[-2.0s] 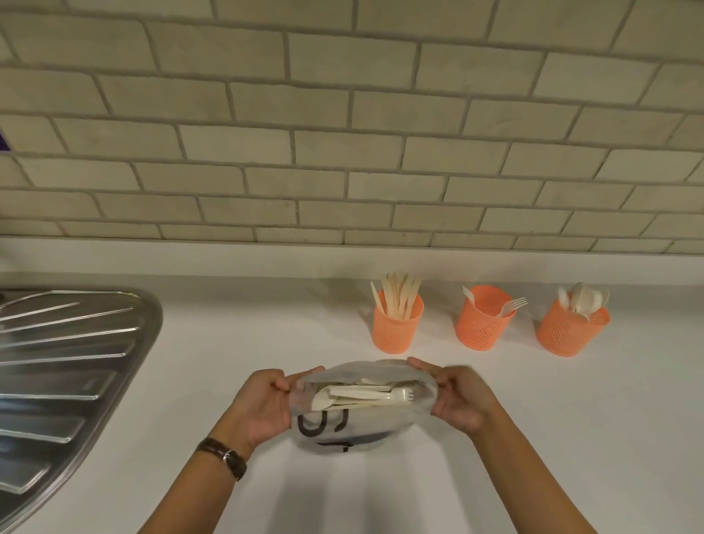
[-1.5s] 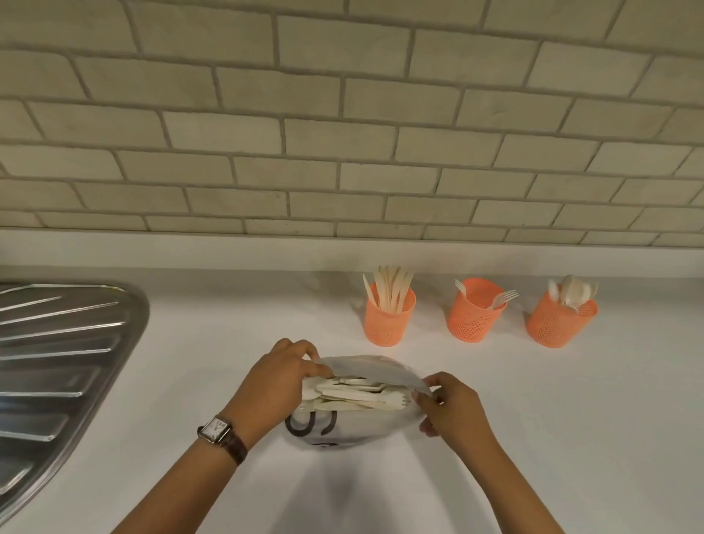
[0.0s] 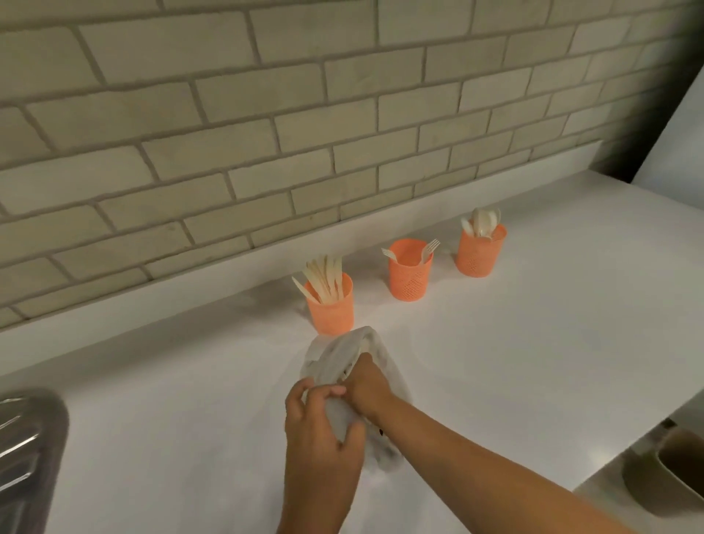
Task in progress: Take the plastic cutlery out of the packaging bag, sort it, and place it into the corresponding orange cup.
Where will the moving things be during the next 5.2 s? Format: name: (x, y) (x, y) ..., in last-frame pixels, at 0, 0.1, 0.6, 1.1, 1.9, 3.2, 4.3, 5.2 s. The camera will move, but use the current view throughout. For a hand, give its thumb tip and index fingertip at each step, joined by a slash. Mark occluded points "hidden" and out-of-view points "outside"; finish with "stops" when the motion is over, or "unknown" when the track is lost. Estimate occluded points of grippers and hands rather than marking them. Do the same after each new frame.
translucent plastic cutlery bag: (357, 391) (365, 399) (350, 424) (350, 428) (355, 423) (354, 418) (242, 445) (242, 445)
bunch of white plastic cutlery: hidden hidden (352, 372) (350, 376) (347, 366) (402, 331) (490, 296) (551, 237)
white plastic fork: hidden hidden hidden hidden hidden (385, 316) (452, 279) (430, 238)
white plastic fork: hidden hidden hidden hidden hidden hidden (478, 278) (547, 220)
white plastic spoon: hidden hidden hidden hidden hidden hidden (471, 343) (539, 278)
white plastic spoon: hidden hidden hidden hidden hidden hidden (480, 271) (537, 214)
left hand: (362, 411)/(353, 391) (357, 376)/(356, 365) (333, 349)/(356, 336) (326, 357)/(350, 343) (322, 348)/(337, 328) (298, 370)/(307, 336) (430, 309)/(431, 297) (423, 236)/(408, 238)
right hand: (337, 374)/(343, 376) (341, 380)/(351, 364) (322, 394)/(360, 380) (345, 397)/(362, 398) (344, 386)/(356, 387) (379, 359)/(374, 354) (474, 305)/(450, 313) (534, 248)/(545, 248)

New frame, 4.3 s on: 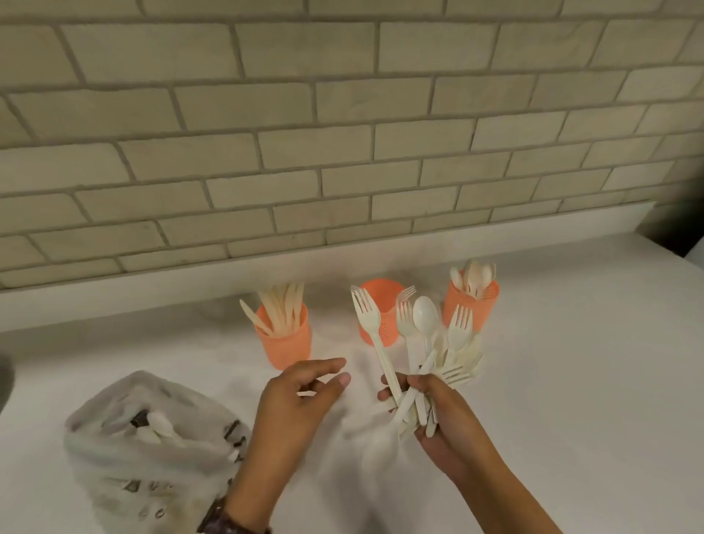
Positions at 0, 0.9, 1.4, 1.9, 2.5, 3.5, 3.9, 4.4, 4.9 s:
bunch of white plastic cutlery: (429, 374) (529, 314) (511, 316) (513, 313) (506, 325) (603, 306) (595, 311) (601, 304) (549, 302)
white plastic fork: (380, 347) (396, 285) (418, 279) hidden hidden hidden hidden hidden hidden
white plastic fork: (411, 352) (523, 295) (489, 301) (378, 269) (429, 279) hidden hidden hidden hidden
white plastic spoon: (396, 424) (505, 360) (494, 367) (496, 359) (507, 368) (491, 278) hidden hidden hidden
white plastic spoon: (425, 341) (518, 284) (499, 284) (503, 285) (478, 298) (582, 277) (553, 273) (474, 279) hidden
white plastic fork: hidden hidden hidden hidden hidden (592, 335) (591, 336) (589, 329) (550, 324)
white plastic fork: hidden hidden hidden hidden hidden (600, 276) (583, 275) (595, 272) (541, 274)
left hand: (348, 377)/(351, 363) (391, 281)/(377, 280) (470, 299)/(471, 298) (374, 266)/(367, 264) (493, 337)/(515, 334) (496, 289)/(471, 271) (554, 269)/(546, 273) (481, 275)/(463, 274) (549, 319)/(548, 318)
right hand: (406, 381)/(380, 383) (507, 324)/(516, 328) (487, 323)/(489, 326) (491, 315)/(497, 318) (484, 328)/(474, 333) (577, 302)/(577, 308) (570, 301)/(558, 307) (571, 298)/(574, 303) (524, 297)/(513, 303)

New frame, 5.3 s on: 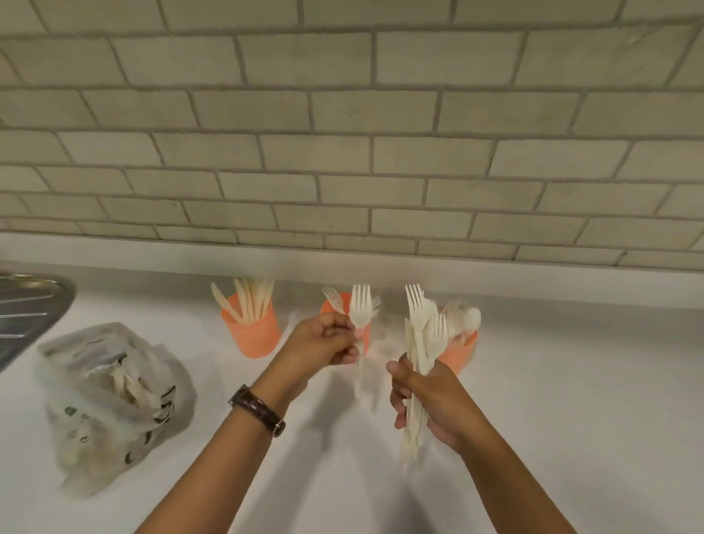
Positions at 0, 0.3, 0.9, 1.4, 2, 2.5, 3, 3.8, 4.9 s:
bunch of white plastic cutlery: (420, 363) (415, 361) (412, 364) (411, 359) (398, 352) (416, 355) (404, 353) (396, 353) (332, 345)
white plastic fork: (360, 336) (332, 283) hidden hidden hidden hidden hidden hidden hidden
white plastic fork: (418, 334) (417, 332) (397, 339) (338, 304) hidden hidden hidden hidden hidden
white plastic fork: hidden hidden hidden hidden (390, 334) (331, 293) hidden hidden hidden
white plastic knife: hidden hidden hidden (403, 340) (407, 337) (411, 335) (396, 335) (362, 335) (227, 286)
few white plastic knives: hidden hidden hidden hidden hidden hidden hidden (385, 339) (319, 338)
left hand: (361, 336)/(359, 331) (331, 280)/(324, 277) (403, 343)/(399, 339) (344, 303)/(332, 291) (396, 336)/(394, 345) (332, 286)/(329, 288) (406, 339)/(403, 338) (368, 331)/(372, 327) (238, 291)/(233, 304)
right hand: (382, 365)/(405, 380) (375, 359)/(402, 373) (378, 362)/(389, 346) (381, 363)/(397, 362) (378, 354)/(382, 340) (391, 351)/(390, 349) (408, 324)/(372, 350) (391, 332)/(369, 354) (332, 326)/(314, 337)

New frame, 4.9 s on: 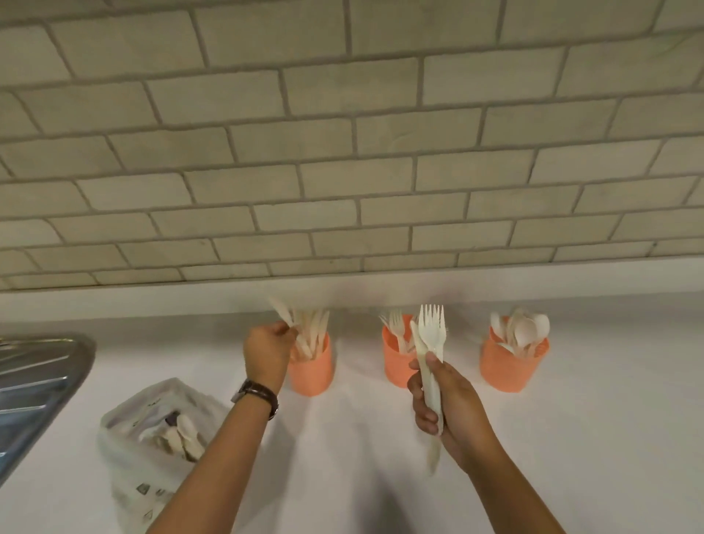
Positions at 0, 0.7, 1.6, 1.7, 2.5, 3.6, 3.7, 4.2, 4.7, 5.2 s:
translucent plastic cutlery bag: (154, 451) (154, 451) (154, 451) (154, 451) (154, 451) (154, 451) (154, 451) (154, 451) (154, 451) (173, 490)
bunch of white plastic cutlery: (430, 374) (373, 373) (370, 361) (368, 370) (398, 351) (431, 358) (438, 350) (404, 308) (381, 334) hidden
few white plastic knives: (424, 369) (356, 364) (341, 351) (337, 348) (354, 397) (282, 334) (282, 334) hidden hidden hidden
left hand: (300, 328)/(300, 342) (366, 368)/(368, 359) (343, 332)/(339, 337) (339, 331)/(335, 333) (353, 407)/(352, 402) (300, 338)/(297, 321) (312, 344)/(312, 329) (248, 376)/(253, 357) (164, 380)/(166, 377) (101, 499)/(138, 410)
right hand: (426, 354)/(407, 367) (374, 355)/(360, 347) (359, 363)/(347, 359) (354, 370)/(345, 363) (385, 386)/(391, 376) (437, 366)/(419, 368) (433, 363)/(416, 362) (401, 322)/(400, 330) (372, 357)/(370, 339) (134, 484)/(172, 459)

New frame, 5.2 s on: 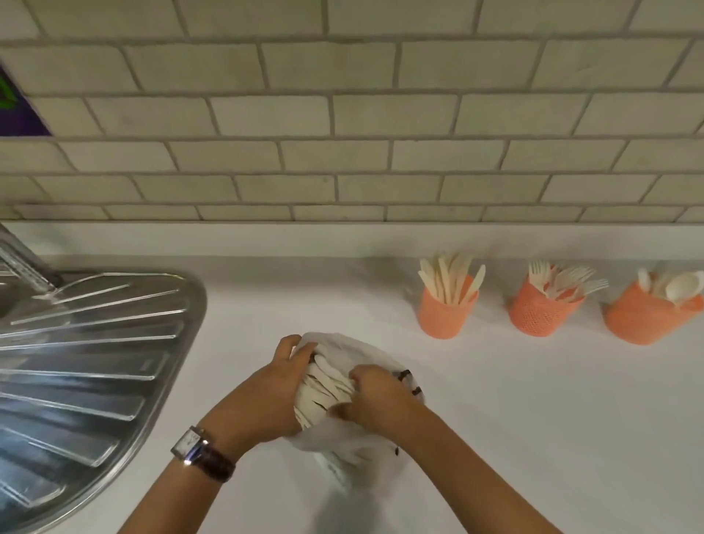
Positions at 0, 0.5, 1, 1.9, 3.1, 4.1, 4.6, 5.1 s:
translucent plastic cutlery bag: (352, 416) (335, 418) (339, 420) (321, 392) stops
bunch of white plastic cutlery: (326, 391) (314, 385) (351, 374) (641, 360) outside outside outside outside
pair of white plastic spoons: hidden hidden hidden (627, 356) outside outside outside hidden
few white plastic forks: hidden hidden hidden (605, 390) outside outside outside outside
left hand: (316, 419)/(323, 340) (294, 413)/(303, 345) (284, 405)/(303, 332) (566, 346)/(575, 327) outside outside outside outside
right hand: (329, 408)/(347, 388) (331, 407)/(341, 399) (361, 395)/(353, 381) (611, 363)/(585, 359) outside outside outside outside

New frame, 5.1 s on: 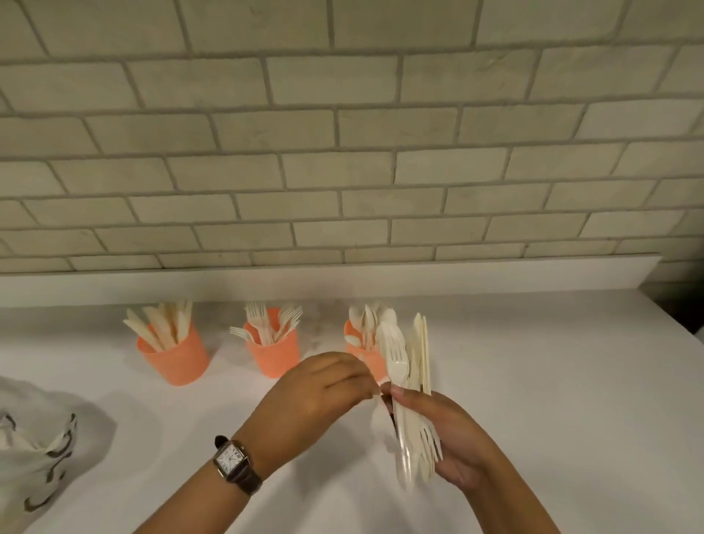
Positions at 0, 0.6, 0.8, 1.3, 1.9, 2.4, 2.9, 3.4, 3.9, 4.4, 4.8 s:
bunch of white plastic cutlery: (410, 396) (357, 402) (334, 400) (336, 394) (350, 390) (340, 393) (366, 393) (383, 389) (369, 390) (407, 403) (462, 396)
few white plastic forks: (391, 413) (335, 393) (305, 387) (307, 382) (246, 295) hidden hidden hidden hidden hidden hidden
white plastic fork: hidden hidden hidden hidden (341, 404) (338, 410) (293, 340) (258, 311) hidden hidden hidden
white plastic spoon: hidden hidden hidden hidden hidden hidden (355, 381) (372, 376) (348, 375) (361, 363) (367, 328)
left hand: (369, 391)/(378, 384) (339, 402)/(338, 391) (306, 391)/(306, 380) (305, 387)/(311, 383) (246, 297)/(248, 291) (295, 357)/(312, 342) (254, 333)/(266, 327) (264, 306)/(258, 307) (323, 360)/(321, 367) (351, 352)/(356, 356) (367, 333)/(361, 326)
right hand: (383, 394)/(371, 393) (331, 397)/(329, 374) (307, 397)/(304, 371) (305, 395)/(309, 372) (320, 393)/(326, 392) (310, 391)/(322, 395) (340, 382)/(340, 384) (357, 379)/(357, 379) (336, 380)/(338, 390) (378, 383)/(370, 403) (432, 377)/(423, 380)

